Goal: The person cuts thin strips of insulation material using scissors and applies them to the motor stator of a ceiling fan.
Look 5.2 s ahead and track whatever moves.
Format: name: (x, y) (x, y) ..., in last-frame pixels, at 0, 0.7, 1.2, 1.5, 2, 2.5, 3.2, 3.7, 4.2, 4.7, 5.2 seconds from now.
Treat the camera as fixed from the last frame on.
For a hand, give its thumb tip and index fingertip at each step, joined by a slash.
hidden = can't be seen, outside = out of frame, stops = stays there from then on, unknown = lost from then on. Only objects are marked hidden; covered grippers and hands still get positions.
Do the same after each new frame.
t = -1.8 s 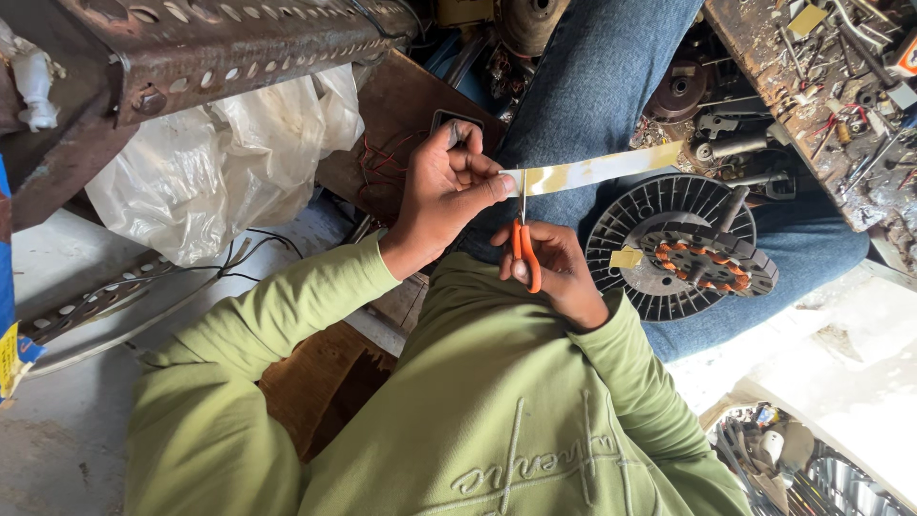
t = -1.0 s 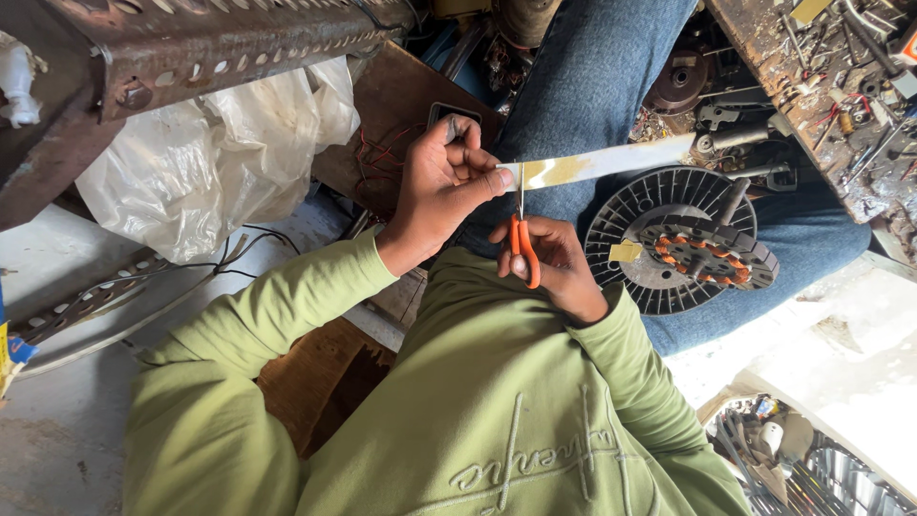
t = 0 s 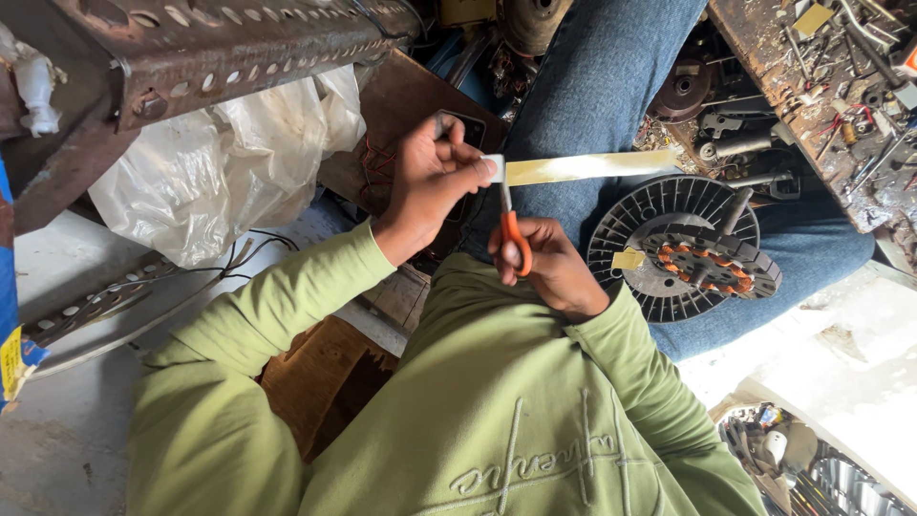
orange-handled scissors: (512, 224) (475, 207) (509, 202) (544, 204) (531, 210) (509, 214) (532, 208) (530, 211) (528, 214) (527, 212) (584, 244)
long yellowish insulation strip: (590, 166) (596, 172) (606, 177) (593, 189) (576, 185) (591, 195) (562, 193) (540, 196) (538, 197) (539, 197) (566, 188)
small white insulation piece: (493, 168) (529, 171) (563, 173) (468, 171) (496, 188) (504, 190) (517, 195) (517, 195) (514, 197) (516, 196) (502, 186)
left hand: (488, 164)/(460, 145) (652, 261)/(665, 250) (558, 174)/(554, 177) (467, 163)/(463, 155) (496, 187)/(490, 178) (501, 192)/(489, 161) (508, 198)/(498, 160) (508, 196)/(499, 160) (506, 186)/(501, 150) (511, 196)/(504, 151) (502, 184)/(486, 152)
right hand: (505, 251)/(495, 252) (531, 196)/(539, 167) (525, 217)/(526, 176) (539, 214)/(540, 189) (522, 212)/(528, 189) (519, 221)/(512, 188) (523, 217)/(528, 189) (516, 209)/(529, 185) (515, 212)/(529, 188) (513, 215)/(527, 187) (545, 269)/(559, 236)

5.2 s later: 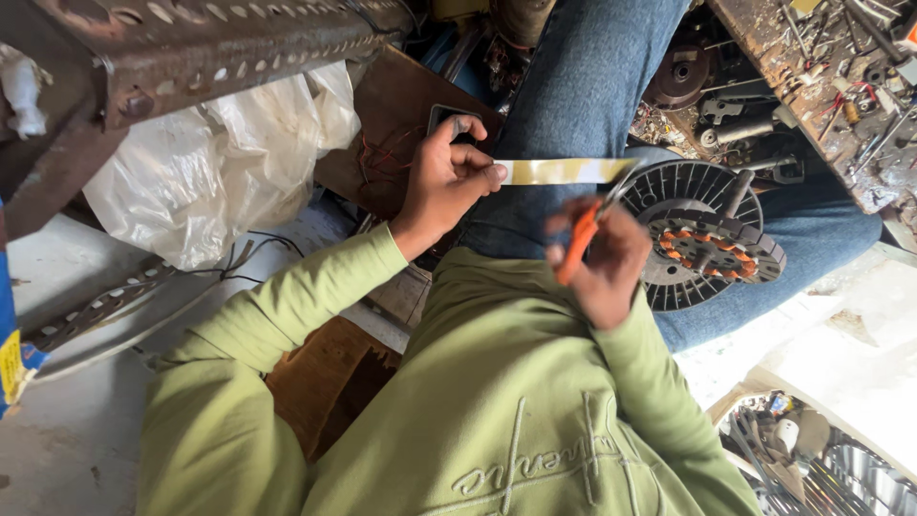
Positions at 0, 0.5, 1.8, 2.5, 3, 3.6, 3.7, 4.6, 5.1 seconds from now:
orange-handled scissors: (586, 226) (527, 237) (510, 219) (503, 195) (494, 188) (505, 194) (525, 193) (506, 202) (515, 201)
long yellowish insulation strip: (567, 172) (613, 168) (566, 160) (598, 166) (593, 155) (549, 168) (553, 181) (571, 178) (570, 180)
small white insulation piece: (502, 172) (516, 179) (491, 170) hidden hidden (463, 112) (459, 122) (493, 182) (500, 186)
left hand: (501, 169)/(485, 137) (512, 178)/(486, 153) (491, 167)/(464, 154) (594, 227)/(600, 214) (666, 261)/(673, 259) (476, 120)/(469, 118) (446, 118)/(435, 102) (491, 183)/(478, 153) (482, 170)/(478, 147)
right hand: (547, 253)/(561, 219) (515, 272)/(501, 238) (504, 245)/(492, 244) (534, 210)/(531, 175) (524, 198)/(516, 166) (531, 205)/(530, 163) (546, 207)/(544, 165) (513, 210)/(514, 174) (504, 203)/(520, 178)

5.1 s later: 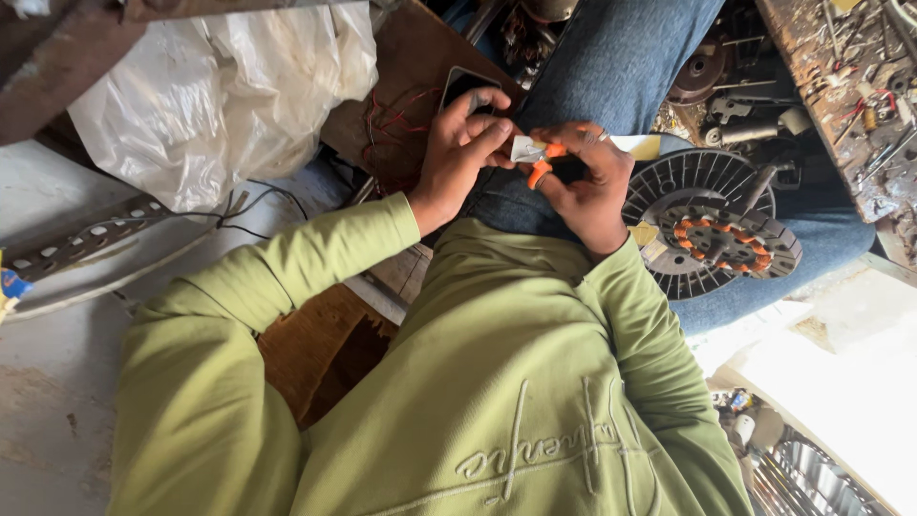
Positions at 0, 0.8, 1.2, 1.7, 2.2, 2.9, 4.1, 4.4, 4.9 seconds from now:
orange-handled scissors: (540, 163) (541, 162) (539, 160) (542, 160) (549, 241) (542, 209) (543, 203) (533, 191) (536, 151)
long yellowish insulation strip: (599, 146) (600, 145) (601, 143) (600, 141) (618, 134) (630, 140) (617, 136) (604, 124) (592, 140)
small white insulation piece: (524, 148) (527, 147) (525, 145) (522, 144) (524, 139) (535, 144) (534, 143) (514, 130) hidden
left hand: (506, 129)/(503, 104) (514, 137)/(509, 107) (521, 147)/(513, 112) (521, 145)/(502, 117) (523, 136)/(492, 124) (532, 142)/(494, 133) (531, 137)/(491, 130) (513, 126)/(476, 118) (669, 248)/(678, 238)
right hand: (528, 165)/(549, 138) (524, 166)/(541, 136) (526, 165)/(543, 134) (528, 166)/(540, 135) (542, 264)/(525, 244) (527, 237)/(515, 212) (527, 230)/(518, 219) (521, 222)/(513, 220) (550, 166)/(578, 124)

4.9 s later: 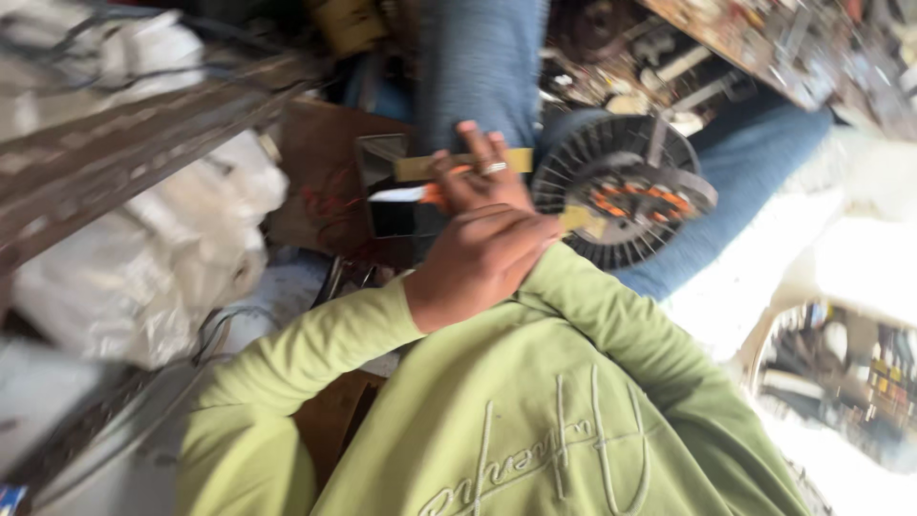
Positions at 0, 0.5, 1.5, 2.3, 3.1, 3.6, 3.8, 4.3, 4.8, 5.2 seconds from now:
orange-handled scissors: (423, 193) (419, 200) (447, 198) (420, 209) (452, 204) (456, 257) (446, 253) (444, 251) (432, 242) (458, 212)
long yellowish insulation strip: (463, 165) (498, 158) (449, 185) (463, 181) (453, 187) (474, 182) (475, 186) (464, 179) (450, 175) (441, 179)
small white insulation piece: hidden hidden (406, 197) (411, 196) (415, 199) (405, 206) (406, 208) (396, 209) (392, 198) (335, 160)
left hand: (537, 238)/(540, 227) (568, 198)/(563, 194) (407, 194)/(393, 181) (399, 190)/(394, 173) (415, 199)/(396, 183) (403, 208)/(378, 194) (403, 212)/(378, 200) (395, 212)/(367, 209) (391, 202)/(362, 201) (343, 166)/(334, 157)
right hand: (443, 199)/(445, 156) (451, 204)/(442, 162) (454, 206)/(433, 185) (423, 212)/(412, 188) (435, 223)/(436, 200) (450, 291)/(436, 264) (440, 289)/(424, 260) (434, 290)/(428, 267) (425, 270)/(421, 263) (440, 229)/(444, 215)

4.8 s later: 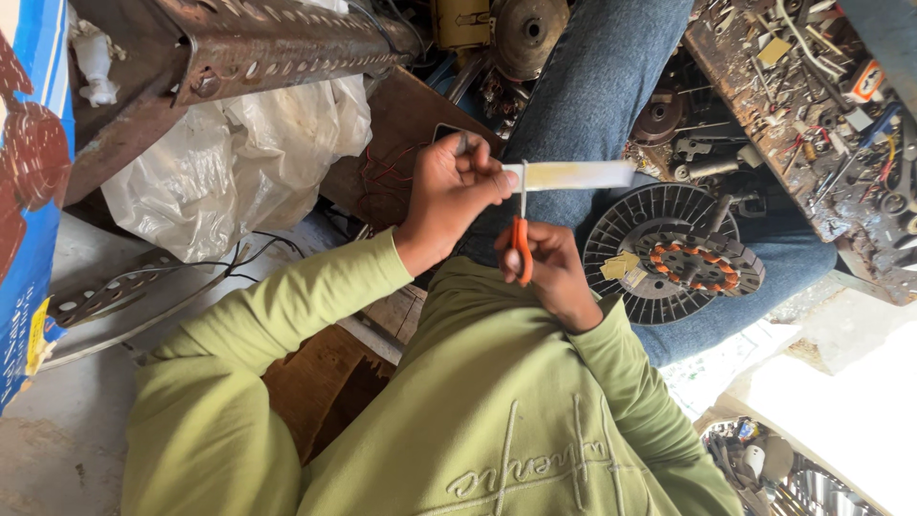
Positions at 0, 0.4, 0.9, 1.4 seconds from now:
orange-handled scissors: (521, 232) (567, 211) (509, 197) (533, 203)
long yellowish insulation strip: (575, 175) (564, 176) (568, 193) (561, 192)
small white insulation piece: (512, 176) (467, 123) (501, 113) (551, 99)
small yellowish insulation piece: hidden (478, 133) (678, 275) (648, 272)
left hand: (509, 179)/(482, 169) (473, 131)/(466, 120) (665, 275)/(670, 273) (552, 127)/(537, 129)
right hand: (508, 255)/(500, 248) (543, 221)/(553, 209) (527, 205)/(537, 176) (547, 218)/(557, 184)

